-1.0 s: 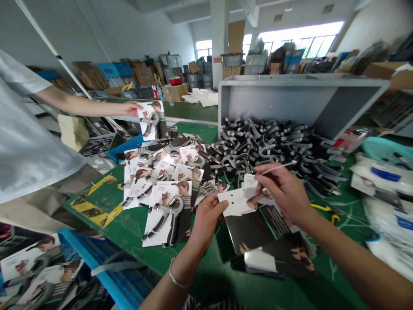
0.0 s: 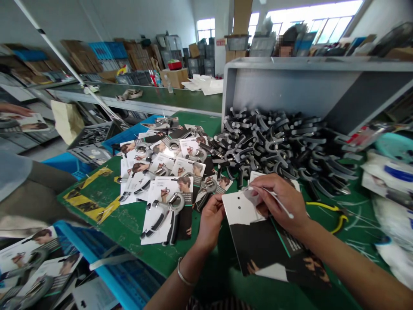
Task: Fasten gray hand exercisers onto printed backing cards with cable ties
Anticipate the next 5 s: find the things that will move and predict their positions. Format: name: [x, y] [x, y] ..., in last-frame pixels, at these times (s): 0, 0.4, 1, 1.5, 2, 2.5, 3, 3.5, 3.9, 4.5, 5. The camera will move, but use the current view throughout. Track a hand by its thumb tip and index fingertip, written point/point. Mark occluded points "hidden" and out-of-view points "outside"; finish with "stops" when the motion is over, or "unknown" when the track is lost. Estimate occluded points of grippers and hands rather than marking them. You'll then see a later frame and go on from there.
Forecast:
printed backing card: [257, 228] [257, 236] [256, 237] [256, 237] [262, 239] [286, 237] [297, 238] [313, 240] stops
gray hand exerciser: hidden hidden hidden hidden hidden hidden [327, 182] [381, 197] [296, 201] [283, 233] [290, 241]
white cable tie: [276, 199] [256, 209] [241, 207] [235, 215] [259, 210] [278, 239] [274, 246] [271, 254] stops
left hand: [229, 203]/[228, 200] [235, 211]/[229, 207] [230, 219]/[234, 217] [237, 222]/[226, 203] [233, 195]/[240, 197] [261, 217]/[251, 210] unknown
right hand: [258, 189]/[253, 187] [243, 207]/[238, 207] [240, 205]/[236, 204] [238, 217]/[235, 213] [259, 212]/[255, 212] [320, 191]/[323, 187] [323, 184]/[324, 181] outside/[379, 215] [328, 206]/[310, 219] [287, 237]/[283, 238] [288, 218]/[288, 224]

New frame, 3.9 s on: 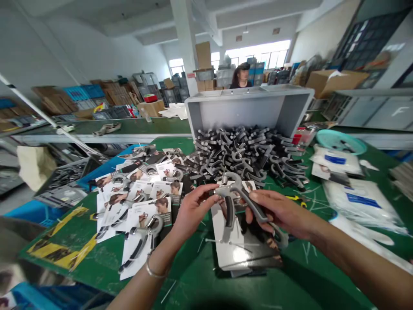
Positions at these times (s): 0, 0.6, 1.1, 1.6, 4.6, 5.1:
gray hand exerciser: [237, 198] [238, 227] [242, 231] [240, 233] hidden hidden
left hand: [218, 199]/[219, 189] [230, 204]/[232, 202] [234, 211]/[235, 214] [233, 211]/[235, 212] unknown
right hand: [252, 196]/[247, 209] [241, 229]/[238, 230] [238, 213]/[240, 218] [238, 222]/[240, 229] unknown

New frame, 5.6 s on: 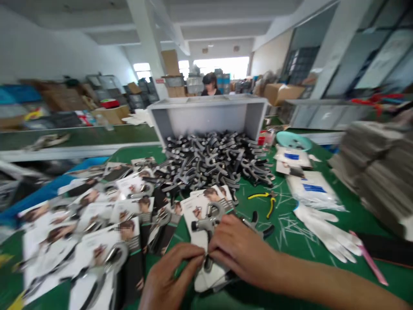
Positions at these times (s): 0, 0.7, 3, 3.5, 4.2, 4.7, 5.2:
printed backing card: [210, 239] [210, 239] hidden [191, 206] [190, 228] [185, 227] [188, 230]
gray hand exerciser: [214, 226] [205, 229] hidden hidden [194, 224] stops
yellow-handled cutting pliers: [267, 200] [267, 200] [257, 199] [282, 209] [252, 216] [222, 214] [221, 216]
white cable tie: [207, 257] [201, 258] hidden hidden [197, 260] [195, 254] [196, 253]
left hand: [202, 262]/[204, 259] [196, 254]/[199, 262] unknown
right hand: [210, 253]/[213, 256] [207, 251]/[208, 256] [255, 199]/[257, 195] [287, 200]/[269, 201] [251, 223]/[238, 204] [236, 209]/[208, 198] [232, 216]/[220, 210]

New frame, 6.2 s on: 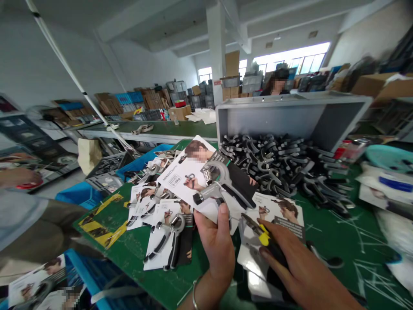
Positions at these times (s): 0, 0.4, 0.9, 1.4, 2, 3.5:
printed backing card: [206, 183] [208, 185] [198, 207] [188, 228] stops
printed backing card: [274, 228] [274, 228] [274, 228] [274, 228] [295, 237] [293, 237]
gray hand exerciser: [218, 187] [219, 190] [202, 212] [184, 233] stops
yellow-handled cutting pliers: [263, 237] [256, 236] [328, 232] [318, 241] stops
right hand: [262, 247]/[259, 223] [260, 247]/[253, 236] [317, 239]/[308, 232] [363, 248]/[353, 241] [364, 236]/[373, 236] [270, 293]/[257, 283]

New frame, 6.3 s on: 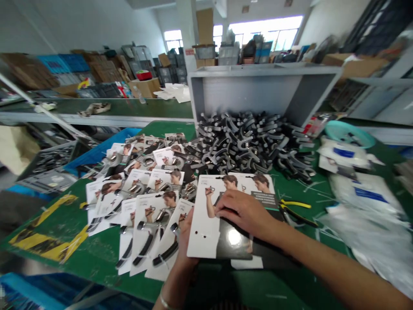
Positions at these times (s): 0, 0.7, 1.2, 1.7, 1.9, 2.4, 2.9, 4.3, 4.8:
printed backing card: [223, 217] [249, 204] [250, 212] [250, 212] [250, 212] [247, 218] [244, 223] [241, 229] [241, 230]
white cable tie: hidden [311, 188] [323, 187] [318, 174] [290, 181] [264, 161] [244, 192] [221, 196] [217, 202]
left hand: [199, 206]/[210, 207] [226, 205]/[223, 198] [214, 215]/[212, 209] [211, 208]/[213, 199] [237, 218]/[241, 194] [216, 204]/[203, 193] [209, 202]/[214, 198] [214, 234]/[219, 229] [220, 217]/[219, 205]
right hand: [220, 212]/[219, 214] [310, 187]/[312, 188] [327, 186]/[324, 185] [341, 173]/[341, 170] [291, 183]/[289, 176] [249, 169]/[248, 172] [236, 191]/[232, 191] [224, 199]/[221, 200] [223, 199]/[216, 201]

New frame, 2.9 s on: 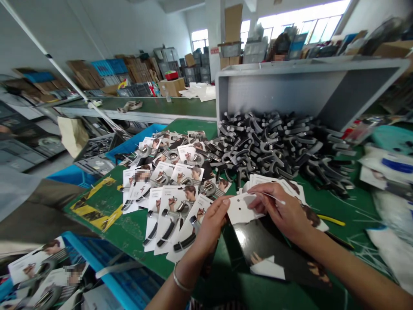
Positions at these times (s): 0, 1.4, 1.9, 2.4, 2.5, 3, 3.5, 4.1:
printed backing card: [265, 228] [261, 233] [260, 235] [261, 234] [261, 229] [277, 224] [286, 230] [286, 230]
gray hand exerciser: hidden hidden hidden hidden hidden [322, 173] [313, 191] [292, 236]
white cable tie: [268, 196] [243, 197] [238, 202] [242, 210] [246, 203] [268, 241] [294, 255] [294, 255]
left hand: [229, 201]/[234, 198] [232, 234]/[237, 229] [238, 217]/[237, 205] [227, 209]/[224, 199] [226, 201]/[228, 196] [254, 231]/[241, 212] [245, 215]/[239, 195] [268, 217]/[276, 210]
right hand: [260, 194]/[254, 194] [245, 200]/[242, 201] [243, 201]/[236, 201] [240, 210]/[240, 210] [248, 208]/[246, 207] [325, 180]/[327, 177] unknown

